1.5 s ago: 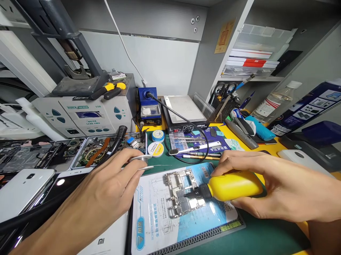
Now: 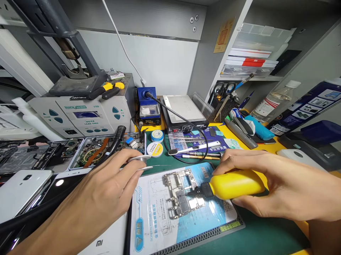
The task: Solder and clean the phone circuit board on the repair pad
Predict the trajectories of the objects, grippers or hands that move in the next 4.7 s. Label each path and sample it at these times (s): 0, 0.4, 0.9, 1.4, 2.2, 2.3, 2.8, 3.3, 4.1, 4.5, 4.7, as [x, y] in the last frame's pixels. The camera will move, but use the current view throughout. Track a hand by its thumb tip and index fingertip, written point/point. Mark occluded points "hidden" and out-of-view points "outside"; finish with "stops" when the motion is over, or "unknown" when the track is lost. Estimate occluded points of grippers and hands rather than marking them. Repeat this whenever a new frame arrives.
yellow squeeze bottle: [235, 185] [236, 186] [238, 185] [249, 141] [237, 124] [237, 124] [245, 130] [254, 134] [285, 148] stops
phone circuit board: [183, 193] [183, 193] [183, 193] [183, 193] [183, 193] [183, 193] [182, 194] [167, 164] [181, 165] stops
left hand: [141, 173]/[146, 170] [141, 173]/[147, 170] [140, 173]/[146, 170] [142, 175]/[148, 164] [179, 223]/[185, 189] [185, 224]/[190, 186] [188, 220]/[192, 178] [187, 184]/[178, 151] [201, 198]/[169, 146] stops
right hand: [238, 198]/[216, 178] [241, 201]/[217, 179] [243, 199]/[219, 179] [250, 147]/[240, 132] [234, 123]/[238, 119] [235, 124]/[239, 119] [261, 108]/[274, 103] [264, 136]/[249, 141] [208, 186]/[206, 180] [204, 185]/[204, 182] [206, 186]/[204, 184]

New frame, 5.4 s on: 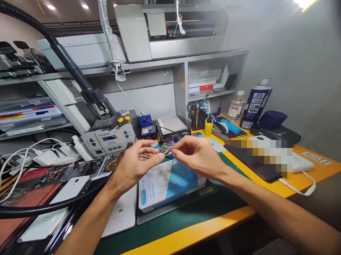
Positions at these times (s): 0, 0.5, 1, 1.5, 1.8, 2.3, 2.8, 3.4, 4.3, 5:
phone circuit board: [164, 150] [158, 151] [167, 150] [167, 150] [166, 150] [168, 150] [166, 148] [164, 149] [161, 158] [162, 157]
left hand: [165, 154]/[155, 143] [154, 147]/[157, 143] [164, 151]/[161, 143] [164, 152]/[161, 142] [162, 151]/[161, 142] [163, 156]/[159, 141] [161, 150]/[159, 142] [159, 150]/[157, 142] [154, 165]/[159, 143] [157, 164]/[159, 143]
right hand: [173, 153]/[174, 155] [172, 156]/[172, 159] [167, 157]/[166, 160] [168, 157]/[166, 160] [167, 159]/[166, 160] [163, 164]/[167, 170] [166, 161]/[167, 164] [176, 152]/[173, 154] [171, 159]/[169, 163] [170, 163]/[168, 168]

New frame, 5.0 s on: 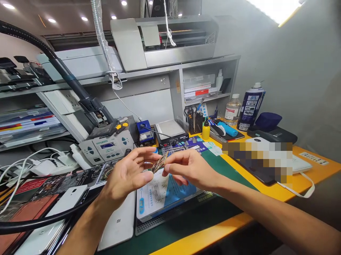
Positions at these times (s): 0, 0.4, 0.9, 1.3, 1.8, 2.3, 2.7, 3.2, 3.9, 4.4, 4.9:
phone circuit board: [159, 164] [159, 165] [158, 167] [160, 166] [160, 162] [158, 159] [159, 159] [160, 160] [160, 156] [166, 159] [167, 158]
left hand: [152, 172]/[155, 151] [154, 173]/[155, 150] [159, 174]/[155, 153] [160, 174]/[155, 153] [159, 169]/[156, 153] [163, 164]/[153, 151] [163, 163]/[153, 150] [163, 163]/[154, 151] [157, 159]/[154, 151] [161, 161]/[158, 152] [162, 163]/[159, 152]
right hand: [166, 170]/[164, 176] [169, 168]/[167, 173] [174, 174]/[174, 174] [171, 174]/[176, 176] [170, 171]/[176, 177] [154, 185]/[156, 189] [154, 177]/[159, 187] [155, 177]/[161, 187] [160, 179]/[159, 183] [161, 176]/[160, 177] [163, 175]/[167, 181]

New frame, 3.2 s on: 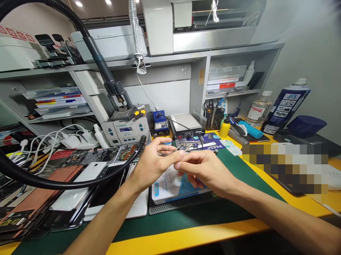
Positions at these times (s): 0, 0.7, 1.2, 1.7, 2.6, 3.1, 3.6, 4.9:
phone circuit board: [180, 149] [181, 146] [187, 149] [188, 149] stops
left hand: [186, 152]/[173, 140] [180, 147]/[173, 140] [185, 150]/[178, 141] [187, 152]/[180, 142] [187, 154]/[179, 142] [187, 154]/[179, 143] [186, 155]/[179, 143] [187, 151]/[180, 142]
right hand: [175, 165]/[180, 176] [178, 168]/[176, 171] [179, 165]/[178, 166] [181, 164]/[185, 171] [182, 163]/[182, 170] [182, 163]/[183, 171] [183, 164]/[183, 172] [180, 162]/[181, 167]

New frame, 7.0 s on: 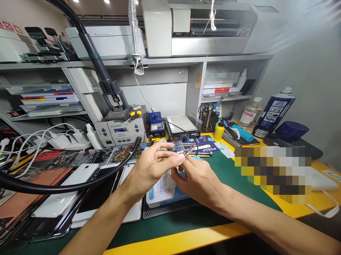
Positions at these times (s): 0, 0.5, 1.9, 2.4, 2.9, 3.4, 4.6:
phone circuit board: [186, 152] [187, 151] [186, 151] [182, 150] [180, 171] [181, 172] [181, 174]
left hand: [185, 156]/[176, 145] [184, 156]/[176, 145] [183, 154]/[175, 144] [180, 152]/[172, 144] [183, 182]/[182, 157] stops
right hand: [177, 164]/[176, 169] [178, 165]/[175, 168] [177, 165]/[173, 164] [181, 166]/[182, 168] [204, 146]/[205, 151] stops

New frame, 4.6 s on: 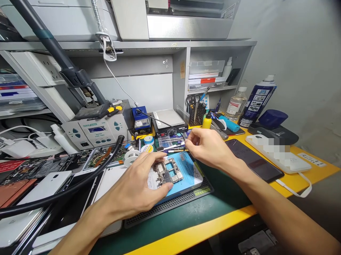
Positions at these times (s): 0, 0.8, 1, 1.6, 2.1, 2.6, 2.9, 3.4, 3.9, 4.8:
phone circuit board: [167, 172] [168, 172] [168, 172] [168, 172] [167, 172] [167, 172] [167, 172] [167, 172] [168, 156] [167, 171]
left hand: [169, 182]/[167, 157] [166, 174]/[163, 154] [169, 178]/[164, 152] [165, 177]/[163, 158] [175, 189]/[169, 156] [174, 186]/[172, 155] [174, 186]/[171, 156] [175, 186]/[172, 156] [167, 169]/[165, 148] [172, 185]/[171, 155]

